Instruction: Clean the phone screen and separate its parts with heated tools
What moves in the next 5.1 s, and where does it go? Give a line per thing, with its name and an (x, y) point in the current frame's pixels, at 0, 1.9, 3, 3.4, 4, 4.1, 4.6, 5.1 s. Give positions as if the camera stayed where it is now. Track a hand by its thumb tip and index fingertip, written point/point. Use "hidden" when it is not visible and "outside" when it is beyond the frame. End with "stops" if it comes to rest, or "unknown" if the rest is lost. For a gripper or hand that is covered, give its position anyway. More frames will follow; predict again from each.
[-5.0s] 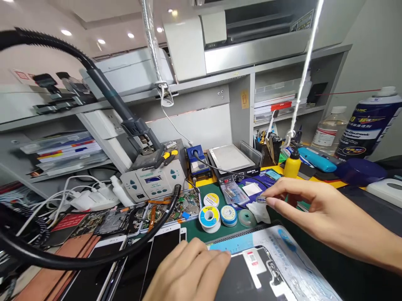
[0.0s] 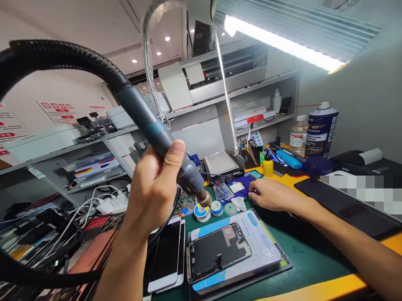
hot air gun handpiece: (157, 134) (148, 229) (161, 201) (163, 203) (166, 221) (179, 216) (189, 187) (183, 185)
left hand: (179, 145)/(183, 155) (175, 228)/(183, 217) (175, 202)/(183, 202) (178, 204)/(187, 203) (187, 223)/(195, 215) (199, 220)/(203, 211) (206, 194)/(207, 193) (201, 189)/(200, 190)

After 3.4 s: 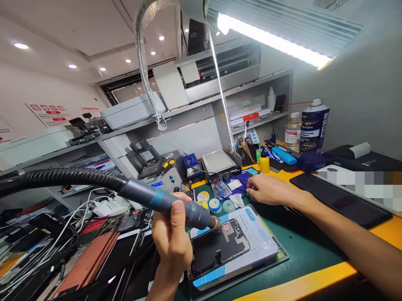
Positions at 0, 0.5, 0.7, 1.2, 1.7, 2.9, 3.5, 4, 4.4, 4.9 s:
hot air gun handpiece: (161, 201) (164, 219) (176, 213) (184, 185) (177, 182) (160, 158) (147, 153) (148, 147) (153, 144) (153, 149)
left hand: (176, 202)/(186, 200) (186, 220)/(193, 211) (197, 216)/(201, 208) (204, 190)/(205, 190) (199, 185)/(198, 187) (177, 156)/(180, 170) (171, 150)/(164, 177) (173, 149)/(167, 174) (178, 143)/(169, 171) (175, 145)/(169, 173)

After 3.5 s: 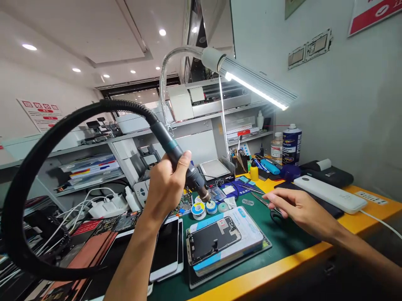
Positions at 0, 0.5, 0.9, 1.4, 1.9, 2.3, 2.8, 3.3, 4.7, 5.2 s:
hot air gun handpiece: (174, 152) (175, 148) (179, 146) (179, 149) (183, 151) (184, 153) (186, 152) (186, 151) (188, 160) (187, 161)
left hand: (191, 151)/(182, 170) (193, 150)/(184, 169) (197, 147)/(186, 166) (195, 148)/(185, 168) (199, 151)/(190, 169) (200, 154)/(192, 171) (205, 154)/(194, 171) (203, 153)/(194, 172) (205, 163)/(195, 178) (204, 163)/(195, 177)
right hand: (268, 194)/(268, 208) (293, 209)/(294, 217) (293, 210)/(295, 219) (293, 210)/(295, 220) (294, 210)/(294, 218) (294, 210)/(295, 218) (239, 254)/(227, 228) (230, 246)/(223, 223) (276, 221)/(288, 238) (279, 221)/(291, 239)

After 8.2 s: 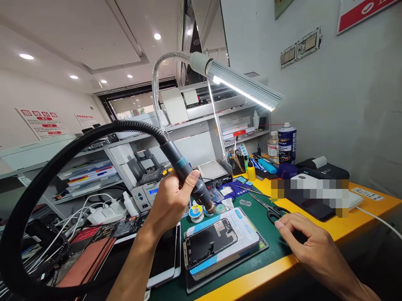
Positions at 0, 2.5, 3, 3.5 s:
hot air gun handpiece: (183, 166) hidden (141, 142) (141, 142)

